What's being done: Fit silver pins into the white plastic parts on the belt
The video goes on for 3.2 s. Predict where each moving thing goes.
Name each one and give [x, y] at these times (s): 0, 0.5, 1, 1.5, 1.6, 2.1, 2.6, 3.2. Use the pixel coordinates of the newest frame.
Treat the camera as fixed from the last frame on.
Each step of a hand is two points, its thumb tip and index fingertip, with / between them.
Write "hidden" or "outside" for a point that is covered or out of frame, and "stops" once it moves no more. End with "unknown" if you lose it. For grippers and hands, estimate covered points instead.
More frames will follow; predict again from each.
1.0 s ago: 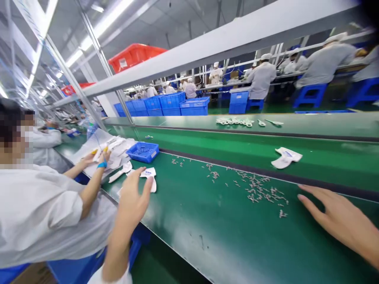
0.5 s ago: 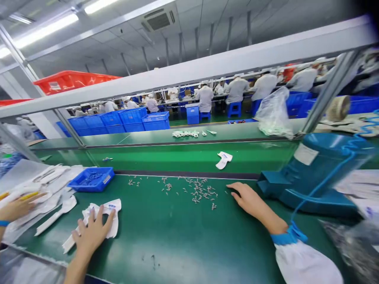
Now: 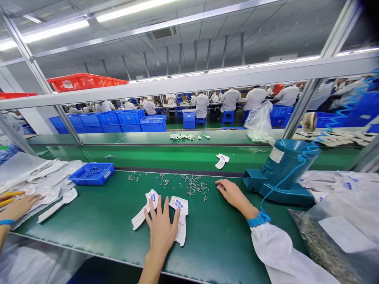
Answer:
white plastic part with blue buttons: [180, 218] [182, 209] [184, 218] stops
small silver pin: hidden [188, 207] [183, 214] [187, 226] hidden hidden hidden hidden
left hand: [176, 210]/[169, 198] [190, 214]/[192, 210] [182, 219]/[184, 218] [190, 239]/[187, 215] [191, 239]/[186, 215] [191, 237]/[185, 213] [191, 237]/[183, 210] [186, 234]/[183, 211]
right hand: [219, 186]/[215, 184] [189, 206]/[189, 206] [182, 216]/[183, 219] [187, 223]/[191, 228] [188, 224]/[191, 230] [187, 221]/[189, 223] [192, 203]/[192, 207] [210, 199]/[204, 195]

